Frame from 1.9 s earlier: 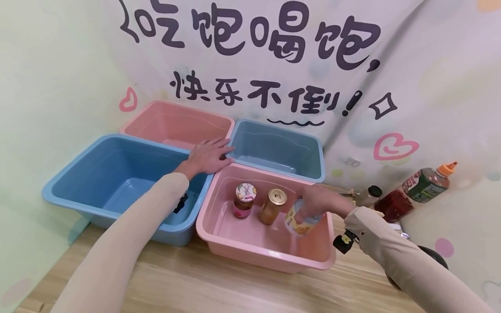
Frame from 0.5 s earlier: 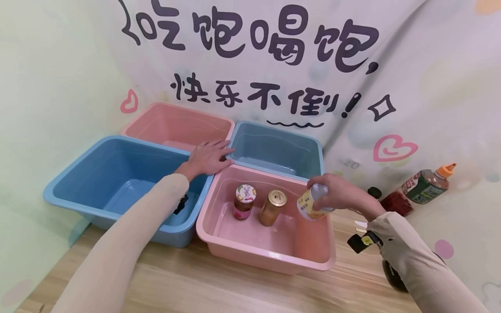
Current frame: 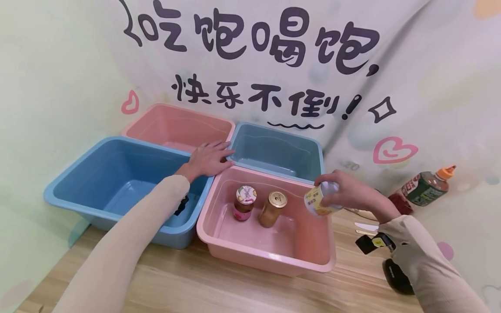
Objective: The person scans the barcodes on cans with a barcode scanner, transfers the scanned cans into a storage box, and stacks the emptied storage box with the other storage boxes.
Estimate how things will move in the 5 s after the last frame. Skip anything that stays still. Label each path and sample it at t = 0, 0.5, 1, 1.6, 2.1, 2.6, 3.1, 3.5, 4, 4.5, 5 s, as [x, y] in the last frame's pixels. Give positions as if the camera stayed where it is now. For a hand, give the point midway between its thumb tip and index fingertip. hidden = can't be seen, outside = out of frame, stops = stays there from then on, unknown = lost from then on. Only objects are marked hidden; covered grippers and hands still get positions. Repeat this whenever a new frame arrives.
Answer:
white can with yellow label: [322, 199] [345, 195] [365, 207] [382, 227] [389, 241] [394, 250] [395, 249] [390, 226] [371, 194] [343, 167] [306, 156]
right hand: [316, 196] [338, 192] [359, 204] [379, 223] [387, 237] [393, 245] [393, 243] [386, 221] [367, 189] [335, 163] [302, 151]

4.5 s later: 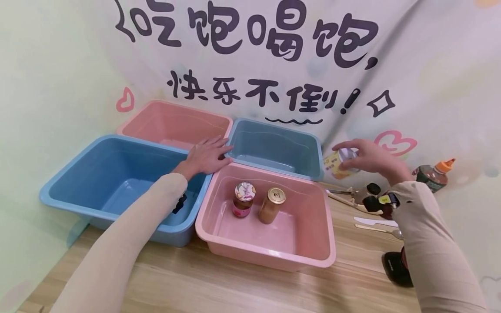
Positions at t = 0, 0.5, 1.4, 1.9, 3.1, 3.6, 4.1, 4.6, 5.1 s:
white can with yellow label: [341, 163] [304, 152] [269, 158] [263, 160] [250, 157] [247, 159] stops
right hand: [334, 159] [300, 147] [265, 156] [258, 160] [245, 158] [243, 160] [243, 161] [250, 155] [257, 154]

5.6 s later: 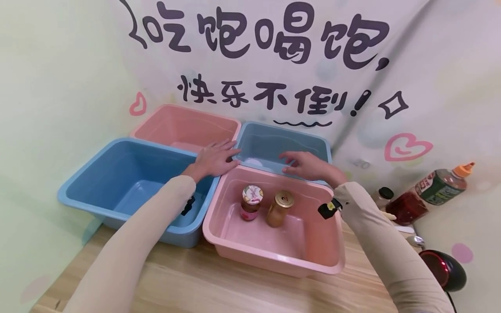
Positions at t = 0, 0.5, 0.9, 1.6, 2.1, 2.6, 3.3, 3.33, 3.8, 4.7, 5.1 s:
amber glass jar with gold lid: [279, 209] [279, 209] [279, 209] [277, 211] [278, 213] [291, 211] [337, 190] [340, 190] [378, 201] [410, 243] [418, 255]
right hand: [279, 165] [282, 186] [279, 201] [272, 205] [273, 208] [290, 202] [344, 179] [347, 179] [386, 188] [425, 228] [437, 239]

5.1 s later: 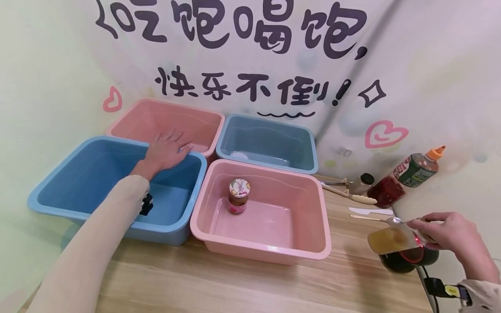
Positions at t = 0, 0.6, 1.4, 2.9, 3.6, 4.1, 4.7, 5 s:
amber glass jar with gold lid: [397, 237] [393, 224] [327, 152] [206, 124] [204, 136] [204, 137] stops
right hand: [413, 221] [406, 208] [332, 133] [200, 113] [199, 127] [199, 130] [198, 134] [199, 136]

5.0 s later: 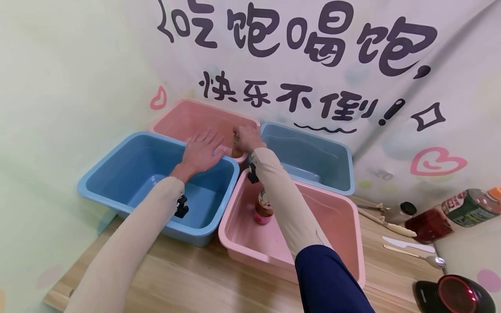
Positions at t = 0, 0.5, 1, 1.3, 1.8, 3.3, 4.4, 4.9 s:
jar with pink label and patterned lid: [263, 209] [263, 209] [263, 209] [263, 209] [263, 209] [265, 207] [264, 211] [280, 217]
right hand: [234, 141] [233, 142] [233, 141] [237, 135] [249, 142] [262, 205] [261, 205] [276, 211]

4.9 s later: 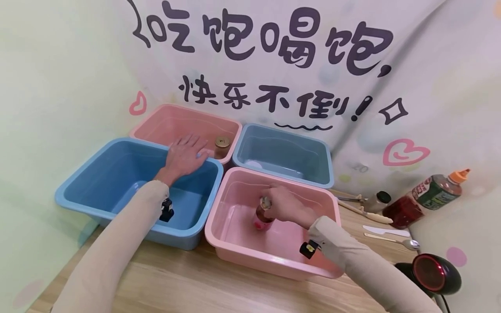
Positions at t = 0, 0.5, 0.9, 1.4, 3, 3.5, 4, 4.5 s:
jar with pink label and patterned lid: [265, 214] [292, 208] [322, 202] [359, 205] [409, 257] stops
right hand: [260, 208] [289, 200] [321, 192] [361, 193] [420, 243] unknown

